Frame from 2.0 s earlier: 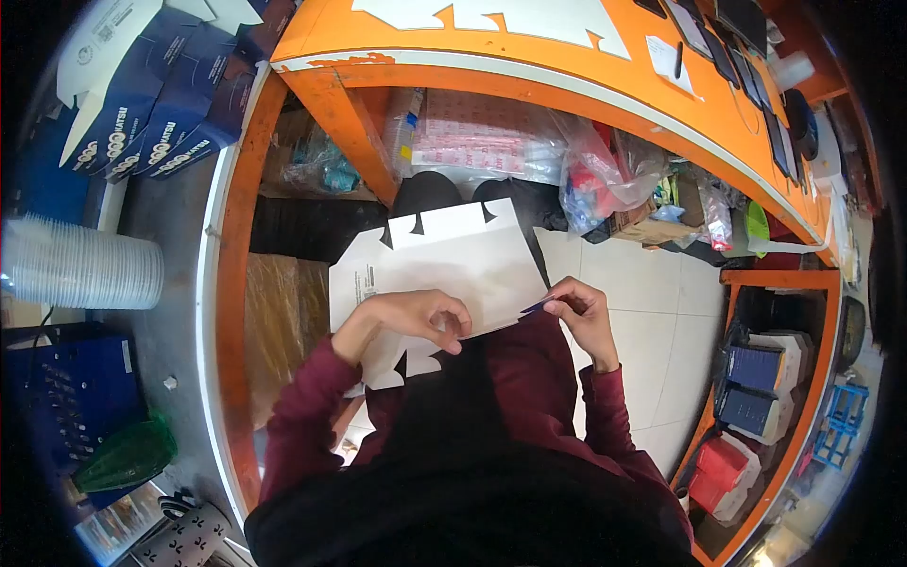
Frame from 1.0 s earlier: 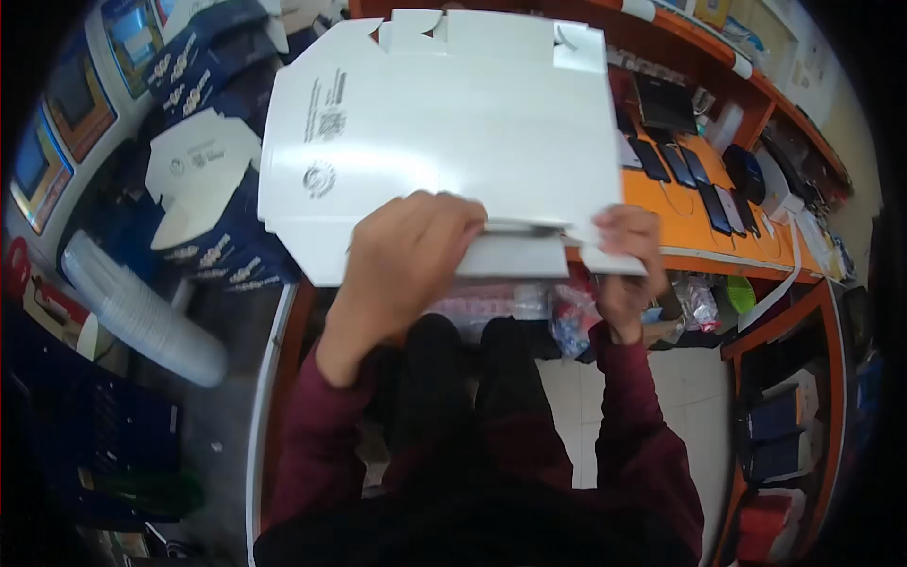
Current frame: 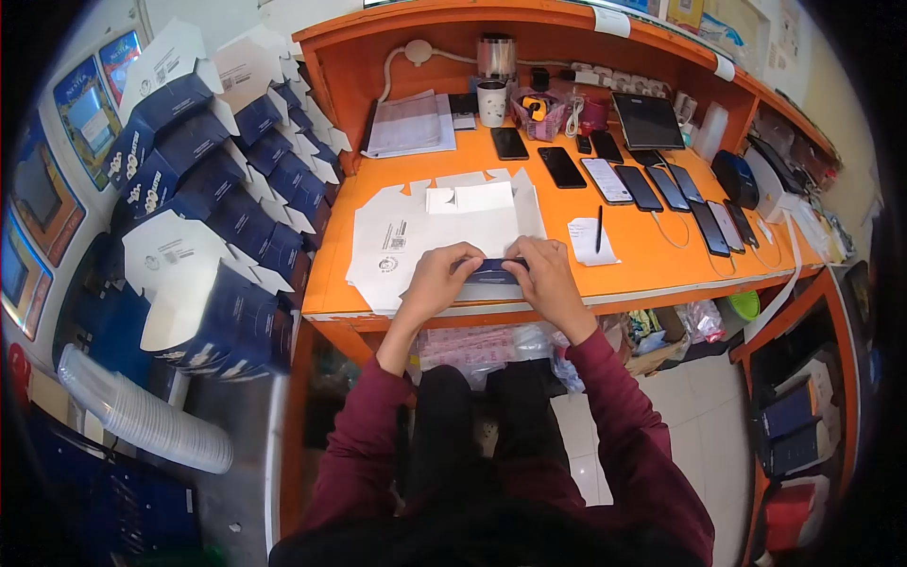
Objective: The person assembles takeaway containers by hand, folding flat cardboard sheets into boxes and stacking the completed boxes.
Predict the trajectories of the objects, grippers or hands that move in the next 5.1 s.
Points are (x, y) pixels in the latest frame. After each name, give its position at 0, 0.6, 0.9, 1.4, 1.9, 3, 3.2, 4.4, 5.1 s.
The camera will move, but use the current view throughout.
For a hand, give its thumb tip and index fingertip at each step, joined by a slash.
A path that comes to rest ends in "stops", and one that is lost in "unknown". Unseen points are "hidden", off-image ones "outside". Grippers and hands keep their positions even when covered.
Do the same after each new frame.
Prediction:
navy and white cardboard takeaway box: (456, 234) (455, 226) (455, 225) (449, 190) (463, 247) (475, 249) (480, 256) (488, 258) (493, 251)
left hand: (478, 265)/(479, 259) (443, 269)/(437, 265) (467, 285)/(460, 246) (453, 290)/(431, 243) (452, 299)/(460, 287) (476, 301)/(444, 308) (473, 309)/(448, 309) (452, 310)/(456, 287) (458, 343)/(465, 311)
right hand: (508, 263)/(509, 255) (474, 271)/(470, 262) (470, 267)/(470, 251) (471, 262)/(509, 211) (505, 255)/(503, 209) (508, 281)/(512, 242) (508, 292)/(510, 258) (502, 290)/(502, 284) (503, 290)/(494, 273)

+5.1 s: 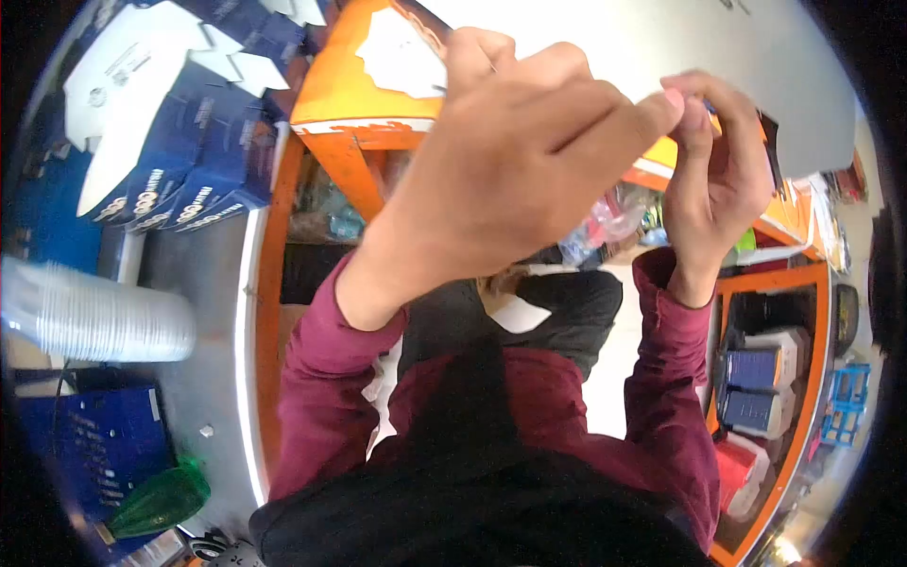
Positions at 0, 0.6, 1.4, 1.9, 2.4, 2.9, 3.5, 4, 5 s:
navy and white cardboard takeaway box: (666, 50) (120, 86) (131, 93) stops
navy and white cardboard takeaway box: outside outside (530, 53) (525, 35) (523, 28) (537, 42) (600, 4) (603, 69) (595, 72)
left hand: (613, 148)/(648, 101) (110, 97)/(93, 73) (528, 81)/(525, 79) (539, 88)/(535, 86) (487, 70)/(485, 53) (514, 97)/(517, 92) outside (582, 138)/(560, 153) (562, 140)/(551, 139)
right hand: (683, 99)/(673, 73) (628, 70)/(640, 19) (621, 130)/(630, 112) (581, 89)/(587, 78) (565, 83)/(570, 76) (602, 80)/(578, 82) (544, 120)/(615, 70) (616, 116)/(624, 76) (612, 123)/(615, 102)

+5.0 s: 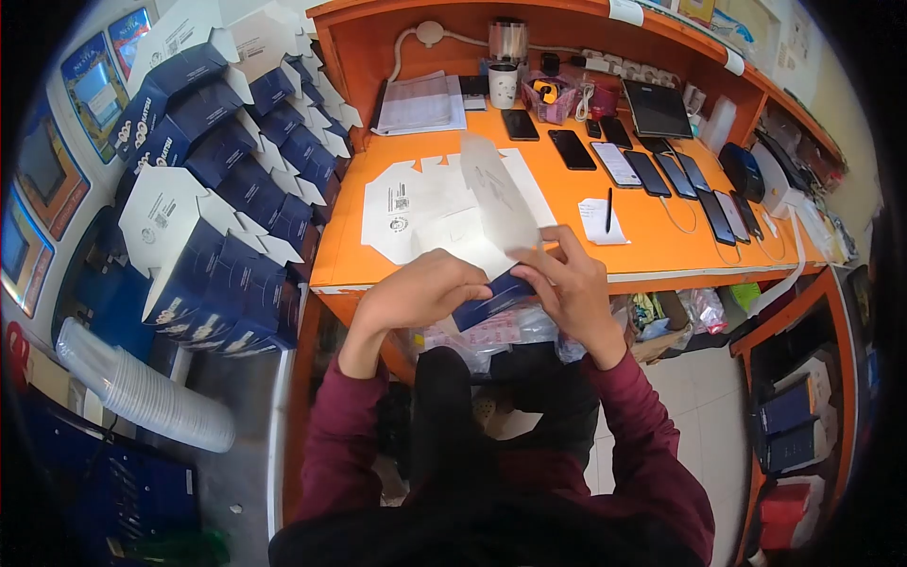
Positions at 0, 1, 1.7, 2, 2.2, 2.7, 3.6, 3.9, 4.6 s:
navy and white cardboard takeaway box: (489, 241) (435, 197) (176, 246) stops
stack of flat cardboard box blanks: (422, 203) (422, 203) (422, 203) (422, 203) (452, 208) (469, 211) (535, 242) (526, 282) (468, 294)
left hand: (483, 294)/(479, 293) (462, 322)/(466, 272) (193, 245)/(188, 250) (291, 213)/(289, 199) (383, 210)/(373, 210) (380, 223)/(360, 231) (384, 360)/(370, 322) (392, 395)/(385, 345) (455, 362)/(459, 357)
right hand: (518, 271)/(516, 254) (478, 280)/(481, 273) (521, 218)/(529, 192) (525, 221)/(553, 210) (528, 193)/(553, 191) (534, 195)/(544, 185) (591, 227)/(594, 215) (579, 269)/(608, 225) (480, 372)/(493, 309)

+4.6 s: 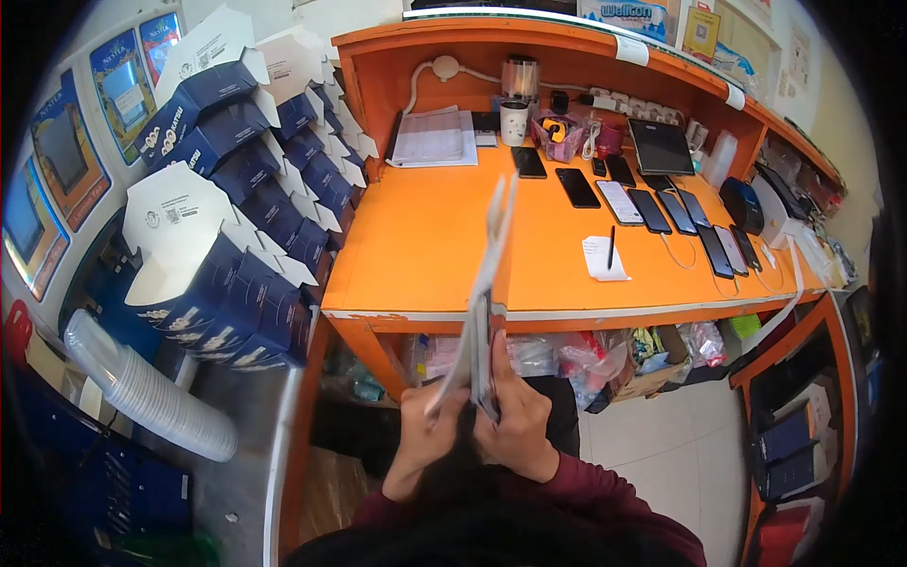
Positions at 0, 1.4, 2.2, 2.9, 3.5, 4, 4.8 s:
stack of flat cardboard box blanks: (485, 319) (488, 288) (470, 280) (471, 302) (469, 280) (471, 289) (470, 274)
left hand: (462, 386)/(466, 382) (463, 255)/(466, 244) (443, 219)/(443, 221) (490, 258)/(482, 241) (474, 226)/(473, 218) (476, 235)/(474, 225) (479, 231)/(473, 206)
right hand: (484, 397)/(500, 337) (538, 262)/(537, 253) (501, 230)/(494, 205) (500, 253)/(492, 236) (527, 231)/(515, 199) (517, 239)/(518, 227) (515, 335)/(503, 312)

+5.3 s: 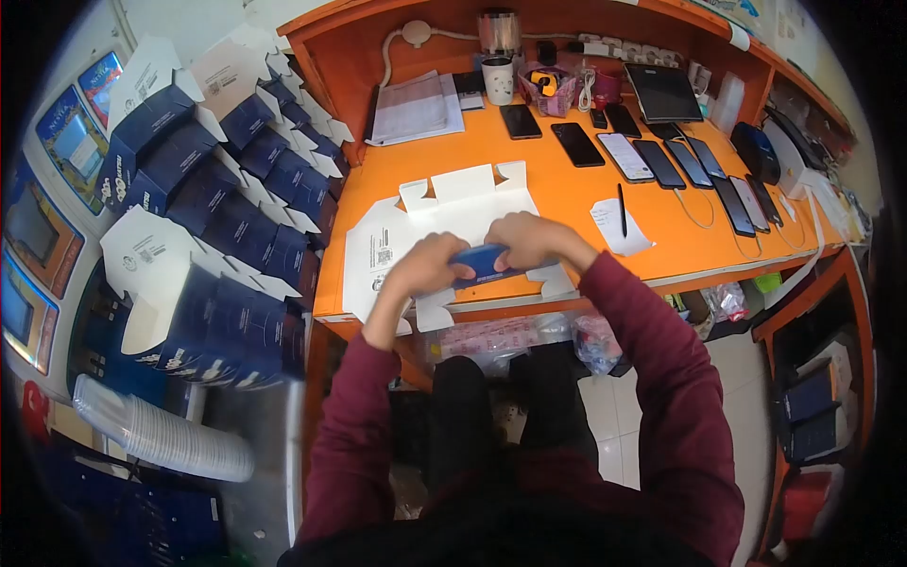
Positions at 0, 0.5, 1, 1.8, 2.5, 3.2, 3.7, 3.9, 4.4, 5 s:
stack of flat cardboard box blanks: (453, 238) (453, 235) (451, 243) (450, 243) (337, 298) stops
navy and white cardboard takeaway box: hidden hidden hidden hidden (467, 242) (446, 232) (426, 244) (425, 251) (419, 242) (443, 192)
left hand: (472, 275)/(462, 262) (444, 316)/(444, 289) (433, 269)/(420, 239) (489, 284)/(476, 280) (469, 266)/(458, 274) (464, 247)/(469, 255) (456, 263)/(464, 266) (403, 286)/(396, 277) (419, 273)/(418, 267) (453, 283)/(456, 263)
right hand: (501, 266)/(497, 252) (495, 264)/(495, 260) (499, 268)/(492, 262) (535, 255)/(534, 224) (556, 270)/(558, 255) (494, 256)/(496, 252) (486, 270)/(477, 258) (494, 258)/(484, 244) (475, 274)/(462, 266) (493, 225)/(499, 209)

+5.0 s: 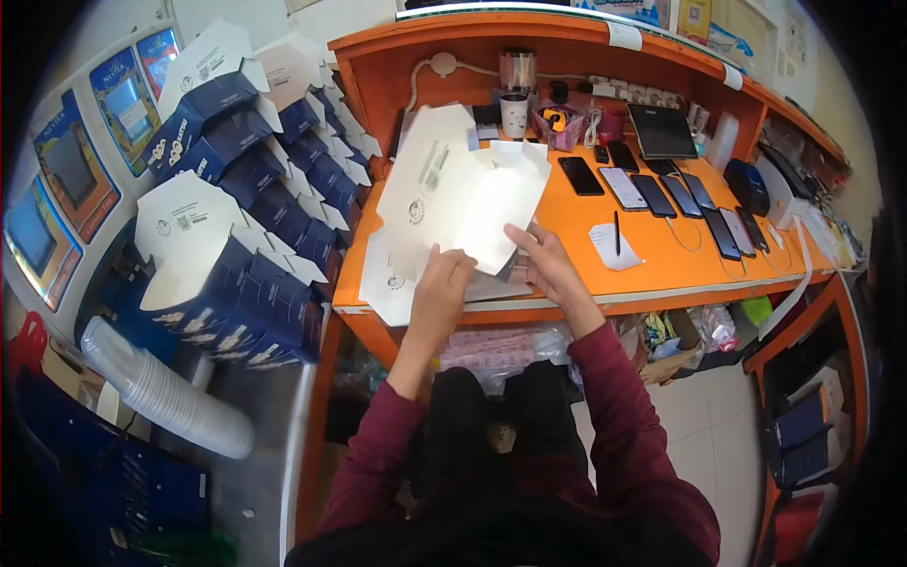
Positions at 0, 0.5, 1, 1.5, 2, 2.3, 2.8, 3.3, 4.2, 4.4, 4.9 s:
navy and white cardboard takeaway box: (468, 198) (446, 201) (492, 230) (481, 227) (500, 236) (484, 238) (371, 172) (200, 229) stops
navy and white cardboard takeaway box: hidden (423, 233) (423, 233) (423, 233) (423, 233) (423, 233) (423, 233) (423, 233) (477, 227) (472, 225) (477, 241)
left hand: (468, 278)/(473, 260) (473, 267)/(469, 215) (463, 279)/(461, 283) (483, 269)/(477, 271) (445, 293)/(442, 280) (451, 260)/(447, 239) (400, 269)/(409, 220) (327, 220)/(299, 182) (477, 247)/(474, 244) (470, 249)/(471, 249) (427, 274)/(418, 260)
right hand: (507, 229)/(510, 221) (488, 274)/(508, 221) (553, 226)/(545, 210) (523, 249)/(521, 223) (522, 246)/(538, 234) (511, 257)/(522, 251) (467, 261)/(459, 216) (535, 220)/(524, 197) (522, 243)/(521, 227) (507, 253)/(507, 244) (520, 244)/(520, 234)

